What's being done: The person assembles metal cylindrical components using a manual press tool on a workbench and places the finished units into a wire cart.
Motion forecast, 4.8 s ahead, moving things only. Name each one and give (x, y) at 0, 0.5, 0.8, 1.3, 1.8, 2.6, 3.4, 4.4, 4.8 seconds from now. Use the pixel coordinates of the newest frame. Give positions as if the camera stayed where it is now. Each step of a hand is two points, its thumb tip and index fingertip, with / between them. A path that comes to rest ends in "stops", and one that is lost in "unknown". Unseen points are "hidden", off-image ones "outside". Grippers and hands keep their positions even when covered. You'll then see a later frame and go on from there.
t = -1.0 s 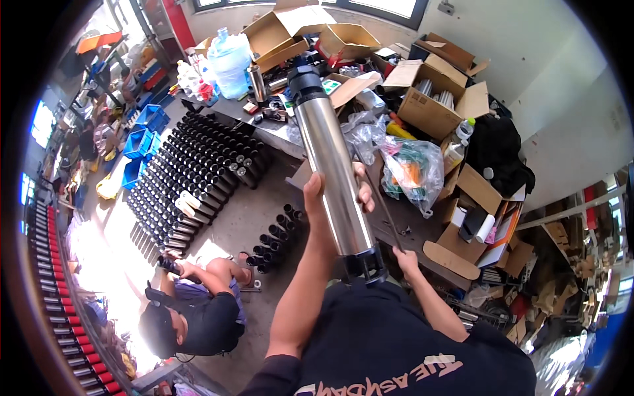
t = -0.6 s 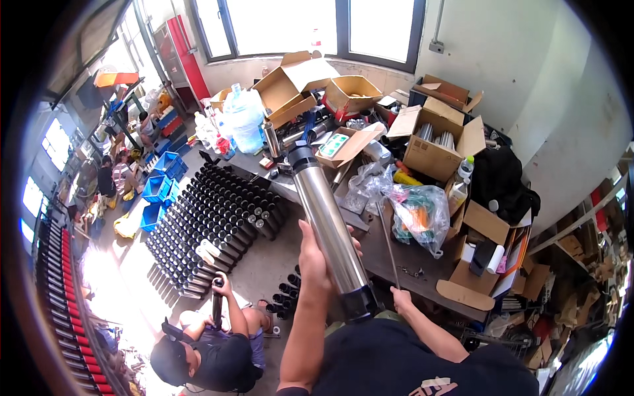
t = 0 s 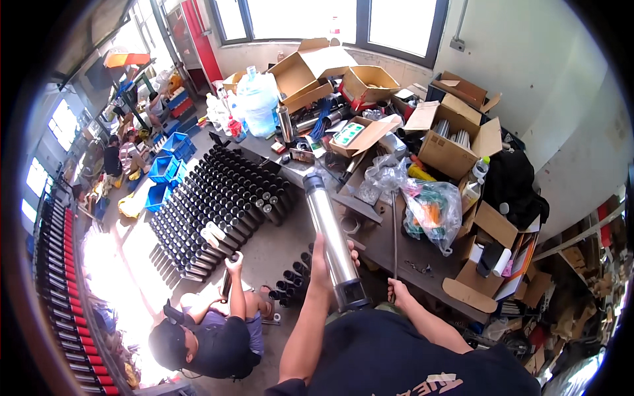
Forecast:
steel cylinder with black end caps: (333, 241) (319, 221) (321, 233) (329, 231) (338, 229) (343, 221) (328, 217) (318, 216) (328, 226)
left hand: (314, 232)/(343, 234) (291, 219)/(330, 202) (298, 226)/(330, 219) (305, 221)/(337, 221) (318, 216)/(350, 222) (321, 217)/(360, 225) (303, 226)/(329, 213) (295, 217)/(336, 220) (329, 223)/(338, 232)
right hand: (389, 278)/(390, 284) (386, 281)/(383, 284) (389, 282)/(387, 289) (392, 280)/(391, 286) (395, 279)/(395, 285) (396, 280)/(394, 290) (394, 282)/(393, 290) (389, 278)/(382, 282) (369, 271)/(366, 274)

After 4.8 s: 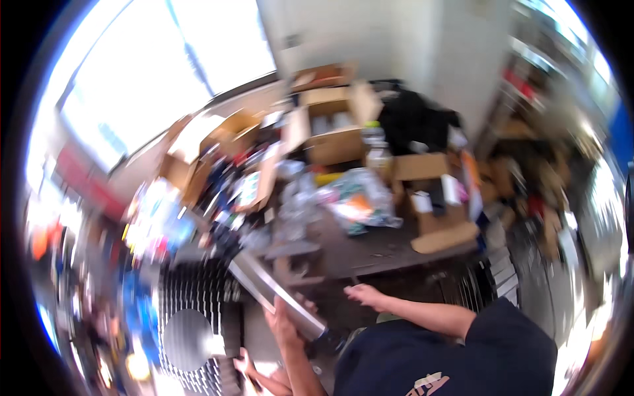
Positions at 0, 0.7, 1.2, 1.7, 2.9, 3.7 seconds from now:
steel cylinder with black end caps: (277, 297) (501, 315) (506, 298) hidden hidden hidden
long metal lever rod: hidden hidden hidden (325, 292) (373, 249) (395, 258)
steel cylinder with black end caps: hidden hidden hidden hidden (318, 373) (266, 250)
left hand: (275, 296)/(290, 294) (425, 293)/(423, 293) (402, 347)/(397, 348) (366, 377)/(365, 377) outside/(325, 395) (250, 222)/(243, 225)
right hand: (347, 292)/(348, 294) (488, 319)/(483, 325) (494, 304)/(499, 307) (487, 281)/(488, 279) (398, 285)/(399, 290) (433, 296)/(441, 302)

